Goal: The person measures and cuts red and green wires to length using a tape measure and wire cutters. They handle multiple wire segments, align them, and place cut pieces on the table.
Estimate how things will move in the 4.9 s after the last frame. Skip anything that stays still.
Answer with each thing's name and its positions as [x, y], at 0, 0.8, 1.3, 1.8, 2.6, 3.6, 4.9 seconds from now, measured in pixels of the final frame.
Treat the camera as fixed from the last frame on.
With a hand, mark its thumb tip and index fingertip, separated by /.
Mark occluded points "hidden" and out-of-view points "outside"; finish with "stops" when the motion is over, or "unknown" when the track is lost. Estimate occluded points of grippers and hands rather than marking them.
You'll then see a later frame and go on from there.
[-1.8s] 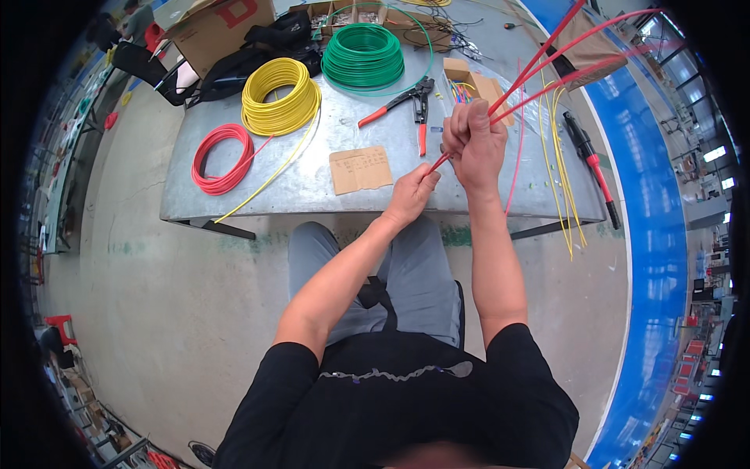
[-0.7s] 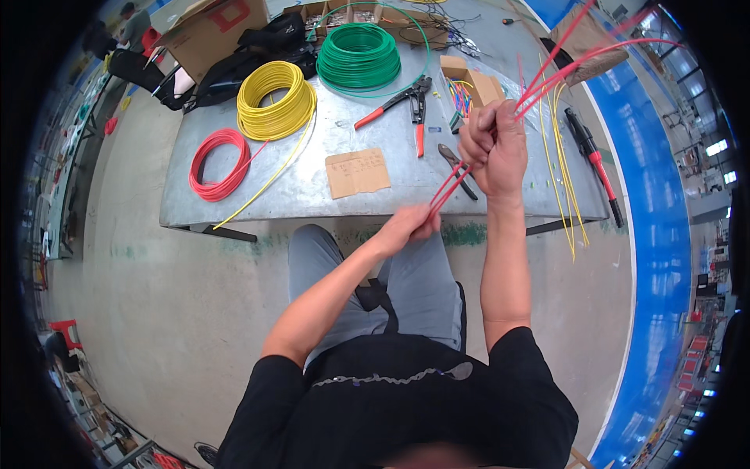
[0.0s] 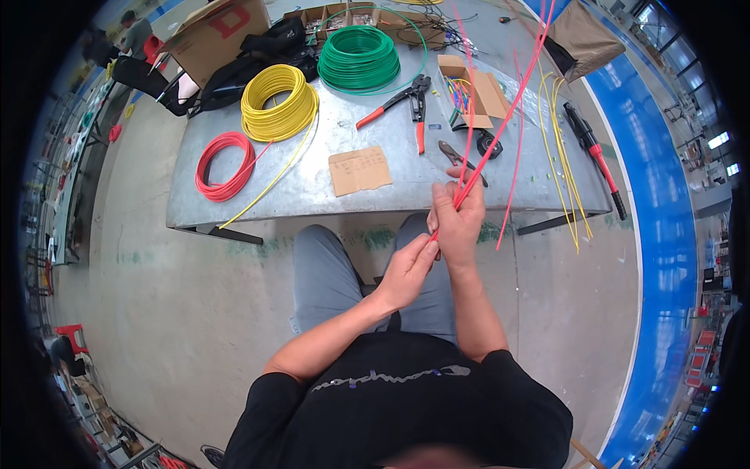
red wire segment: [470, 127] [498, 171] [489, 185] [463, 207] [403, 181] [416, 177] [426, 158]
red wire segment: [502, 129] [499, 172] [490, 187] [469, 210] [414, 182] [422, 177] [430, 160]
red wire segment: [504, 129] [500, 173] [491, 188] [471, 212] [426, 174] [471, 165] [513, 158]
left hand: [434, 244]/[436, 260] [437, 270]/[432, 289] [386, 318]/[383, 334] [351, 322]/[344, 327] [323, 277]/[316, 284] [363, 286]/[363, 295] [363, 296]/[365, 304]
right hand: [436, 184]/[448, 173] [510, 106]/[516, 113] [533, 82]/[536, 94] [543, 94]/[533, 100] [468, 124]/[462, 117] [466, 165]/[478, 143] [510, 157]/[516, 153]

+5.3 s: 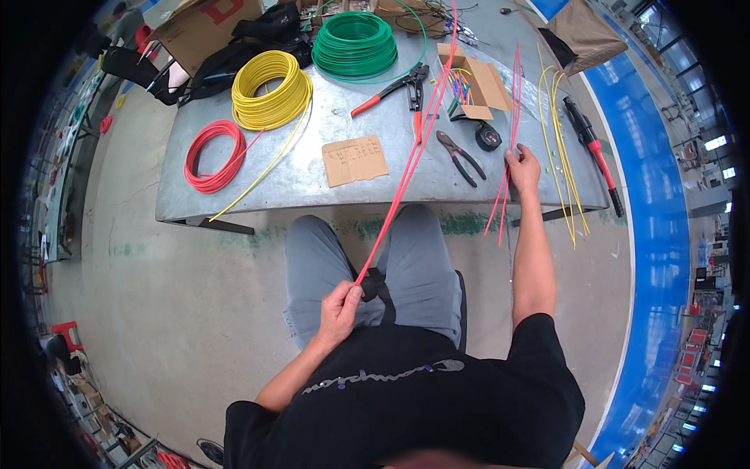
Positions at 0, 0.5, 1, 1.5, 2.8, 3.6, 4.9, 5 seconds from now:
red wire segment: [416, 150] [422, 147] [424, 147] [427, 147] [432, 155] [453, 215] [444, 175] [399, 159]
red wire segment: [421, 151] [428, 149] [430, 148] [433, 148] [439, 157] [459, 215] [465, 177] [459, 162]
left hand: [358, 289]/[360, 296] [358, 290]/[361, 297] [359, 290]/[361, 297] [360, 291]/[361, 298] [363, 291]/[364, 294] [357, 305]/[356, 307] [376, 285]/[386, 281] [374, 281]/[385, 279]
right hand: [507, 151]/[515, 145] [508, 154]/[513, 149] [509, 153]/[514, 148] [508, 154]/[513, 149] [514, 149]/[516, 148] [496, 163]/[482, 163] [424, 207]/[408, 189] [410, 215]/[399, 196]

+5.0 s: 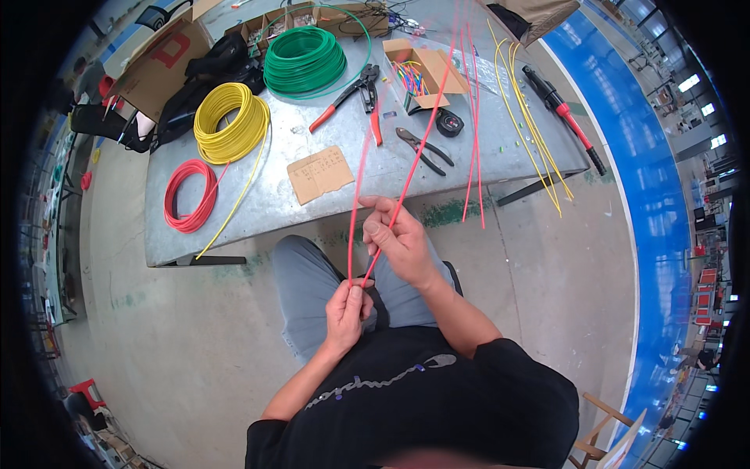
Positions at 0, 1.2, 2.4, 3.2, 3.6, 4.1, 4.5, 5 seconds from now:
red wire segment: [361, 164] [409, 171] [407, 212] [425, 208] [389, 197] [391, 182] [379, 190] [383, 191]
red wire segment: [418, 155] [478, 142] [469, 204] [489, 196] [477, 175] [432, 148] [439, 151] [433, 159]
left hand: [359, 288]/[370, 284] [383, 286]/[384, 292] [354, 335]/[356, 340] [359, 335]/[362, 341] [354, 321]/[356, 326] [361, 301]/[365, 308] stops
right hand: [376, 218]/[364, 201] [445, 160]/[448, 161] [560, 70]/[555, 82] [582, 79]/[570, 78] [530, 76]/[512, 74] [377, 263]/[368, 252] [375, 256]/[375, 251] [381, 247]/[379, 241]

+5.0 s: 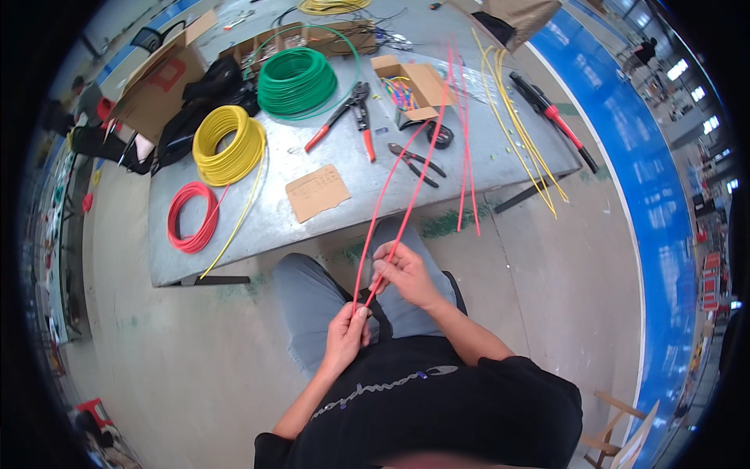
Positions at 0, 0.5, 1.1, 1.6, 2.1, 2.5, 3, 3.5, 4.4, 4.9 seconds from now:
red wire segment: [379, 205] [381, 212] [396, 188] [407, 141] [422, 130] [444, 188] [453, 234] [468, 242] [470, 235] [470, 232]
red wire segment: [424, 171] [487, 142] [464, 136] stops
left hand: [362, 309]/[368, 317] [341, 328]/[355, 333] [358, 323]/[362, 324] [374, 291]/[383, 298] [391, 273]/[397, 285] [384, 322]/[387, 337] [365, 357]/[368, 368] [365, 358]/[370, 367] [365, 358]/[369, 371] [363, 351]/[369, 360]
right hand: [378, 260]/[376, 254] [479, 148]/[482, 141] [454, 169]/[453, 161] [387, 218]/[375, 212] [389, 192]/[400, 195] [459, 115]/[470, 126] [520, 86]/[530, 97] [552, 93]/[541, 94] [558, 105]/[550, 98] [539, 122]/[524, 113]

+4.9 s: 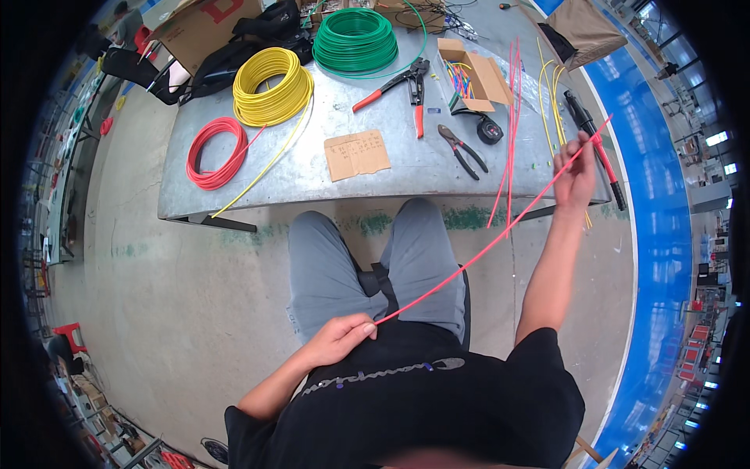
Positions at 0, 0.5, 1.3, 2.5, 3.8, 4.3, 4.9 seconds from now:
red wire segment: [506, 232] [542, 193] [544, 192] [513, 190] [504, 202] [498, 210] [508, 168]
left hand: [370, 327]/[372, 337] [390, 310]/[395, 315] [390, 305]/[394, 311] [387, 306]/[390, 320] [380, 312]/[387, 324] [382, 317]/[388, 327] [388, 294]/[396, 304]
right hand: [590, 146]/[578, 134] [403, 309]/[402, 298] [391, 303]/[390, 295] [422, 272]/[419, 248] [441, 254]/[436, 230] [449, 250]/[442, 223] [391, 289]/[382, 262]

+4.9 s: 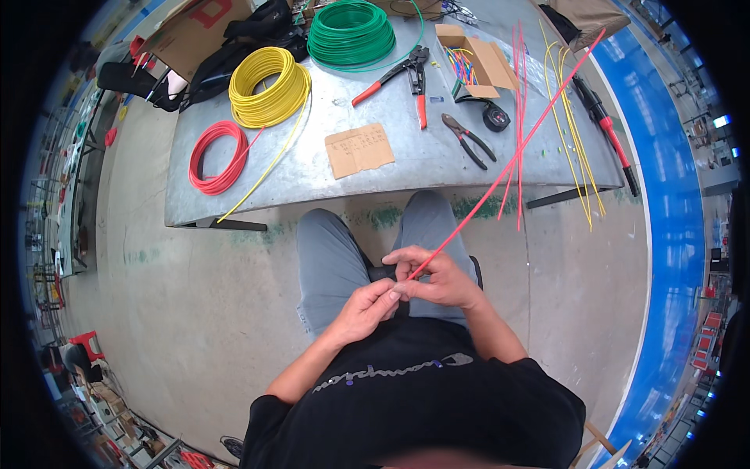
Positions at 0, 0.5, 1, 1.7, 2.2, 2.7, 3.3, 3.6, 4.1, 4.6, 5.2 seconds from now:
red wire segment: [516, 157] [521, 152] [513, 156] [510, 195] [509, 217] [490, 234] [468, 252] [481, 227] [517, 197] [511, 186] [513, 193]
left hand: [396, 291]/[405, 301] [394, 290]/[403, 297] [395, 292]/[401, 302] [385, 305]/[386, 313] [373, 318]/[374, 329] [348, 327]/[348, 333] [334, 329]/[331, 331] [352, 318]/[349, 320] [379, 294]/[375, 300] stops
right hand: [399, 287]/[389, 260] [394, 283]/[387, 261] [396, 285]/[387, 256] [456, 238]/[459, 194] [512, 204]/[513, 173] [538, 184]/[538, 157] [544, 179]/[543, 154] [478, 216]/[475, 185] [381, 291]/[369, 271] [383, 287]/[368, 264] [387, 281]/[374, 254]

